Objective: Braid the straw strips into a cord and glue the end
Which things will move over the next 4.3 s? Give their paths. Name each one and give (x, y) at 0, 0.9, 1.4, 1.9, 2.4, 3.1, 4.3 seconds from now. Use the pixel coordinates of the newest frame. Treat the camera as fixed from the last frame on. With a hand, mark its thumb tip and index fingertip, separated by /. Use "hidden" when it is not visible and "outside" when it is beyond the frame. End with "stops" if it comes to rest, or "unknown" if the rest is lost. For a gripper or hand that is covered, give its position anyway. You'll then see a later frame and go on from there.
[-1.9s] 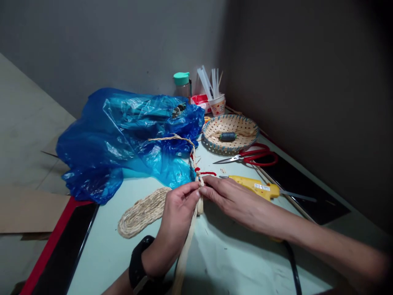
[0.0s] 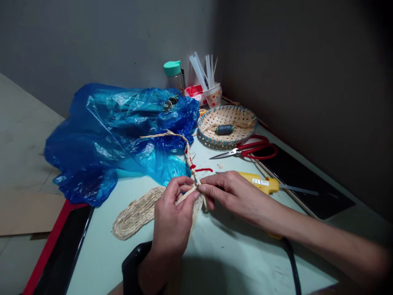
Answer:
left hand: (196, 190)/(193, 184) (205, 209)/(211, 202) (203, 189)/(205, 194) (203, 188)/(201, 191) (201, 191)/(196, 200) (201, 195)/(197, 199) (194, 197)/(193, 197)
right hand: (201, 187)/(213, 207) (203, 187)/(212, 204) (203, 190)/(204, 207) (207, 195)/(201, 202) (223, 210)/(217, 215) (204, 221)/(200, 218) (199, 195)/(203, 205)

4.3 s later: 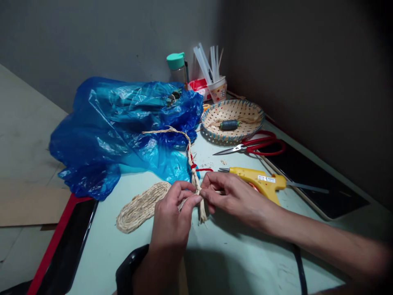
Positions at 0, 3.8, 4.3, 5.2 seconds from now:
single straw strip: hidden hidden (184, 74) (245, 186)
right hand: (203, 191)/(206, 201) (168, 98)/(169, 91) (195, 70)/(193, 73) (304, 213)/(284, 201)

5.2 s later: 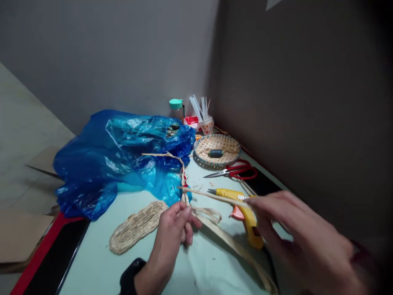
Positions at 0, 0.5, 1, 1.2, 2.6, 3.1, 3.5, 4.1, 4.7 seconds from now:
single straw strip: (224, 199) (197, 242) (193, 274) (201, 275) hidden hidden hidden hidden (179, 255)
left hand: (193, 204)/(193, 214) (193, 203)/(193, 212) (188, 203)/(185, 213) (187, 204)/(185, 214) (190, 204)/(187, 218) (192, 208)/(189, 222) (194, 223)/(202, 231) (194, 219)/(198, 225) (198, 217)/(191, 213)
right hand: (260, 217)/(247, 208) outside/(212, 286) outside outside unknown

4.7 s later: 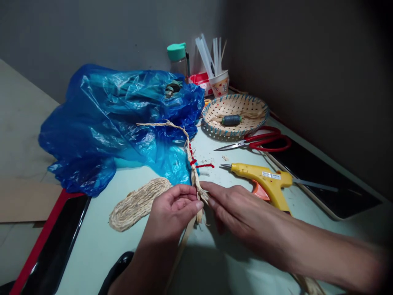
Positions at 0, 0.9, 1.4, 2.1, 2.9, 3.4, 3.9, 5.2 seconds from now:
single straw strip: (183, 244) hidden hidden (175, 265) (175, 263) (174, 268) (179, 268) hidden
left hand: (207, 200)/(198, 193) (201, 195)/(201, 199) (204, 191)/(201, 200) (205, 192)/(201, 202) (204, 190)/(204, 199) (203, 191)/(205, 199) (206, 192)/(211, 190) (195, 194)/(200, 205)
right hand: (215, 202)/(206, 208) (207, 200)/(215, 215) (209, 198)/(222, 212) (211, 205)/(229, 216) (211, 199)/(230, 214) (214, 214)/(234, 233) (209, 221)/(214, 228) (205, 193)/(209, 213)

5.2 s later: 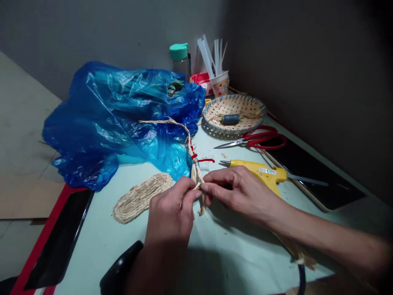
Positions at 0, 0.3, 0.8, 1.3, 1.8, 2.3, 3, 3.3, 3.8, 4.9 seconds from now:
single straw strip: hidden hidden (175, 232) (189, 236) (208, 256) (213, 248) (221, 236) (223, 239) (268, 251) hidden
left hand: (196, 187)/(201, 197) (193, 188)/(197, 178) (185, 181)/(180, 181) (201, 187)/(198, 184) (198, 193)/(197, 200) (198, 195)/(206, 195) (202, 192)/(205, 192) (211, 191)/(205, 186) (205, 193)/(207, 192) (208, 198)/(205, 203)
right hand: (205, 186)/(209, 204) (207, 187)/(208, 202) (205, 188)/(213, 207) (205, 187)/(212, 205) (204, 188)/(208, 207) (205, 188)/(209, 205) (207, 184)/(211, 201) (210, 187)/(201, 200) (203, 193)/(195, 205) (212, 223)/(203, 216)

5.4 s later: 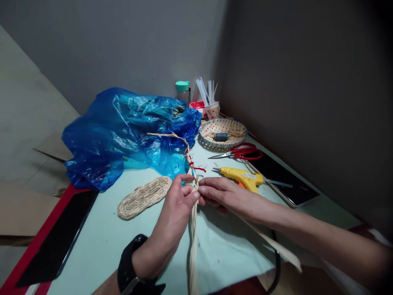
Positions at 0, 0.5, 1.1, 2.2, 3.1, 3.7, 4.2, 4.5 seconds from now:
single straw strip: (264, 237) (262, 237) (255, 233) hidden hidden hidden hidden hidden
left hand: (203, 190)/(198, 180) (197, 197)/(201, 206) (198, 187)/(200, 195) (209, 196)/(202, 201) (206, 196)/(200, 195) (201, 196)/(197, 190) (200, 196)/(201, 201) (199, 196)/(197, 199)
right hand: (197, 189)/(201, 203) (204, 189)/(214, 207) (204, 192)/(209, 208) (214, 200)/(220, 209) (199, 195)/(204, 208) (202, 195)/(209, 210) (205, 195)/(207, 206) (206, 196)/(209, 208)

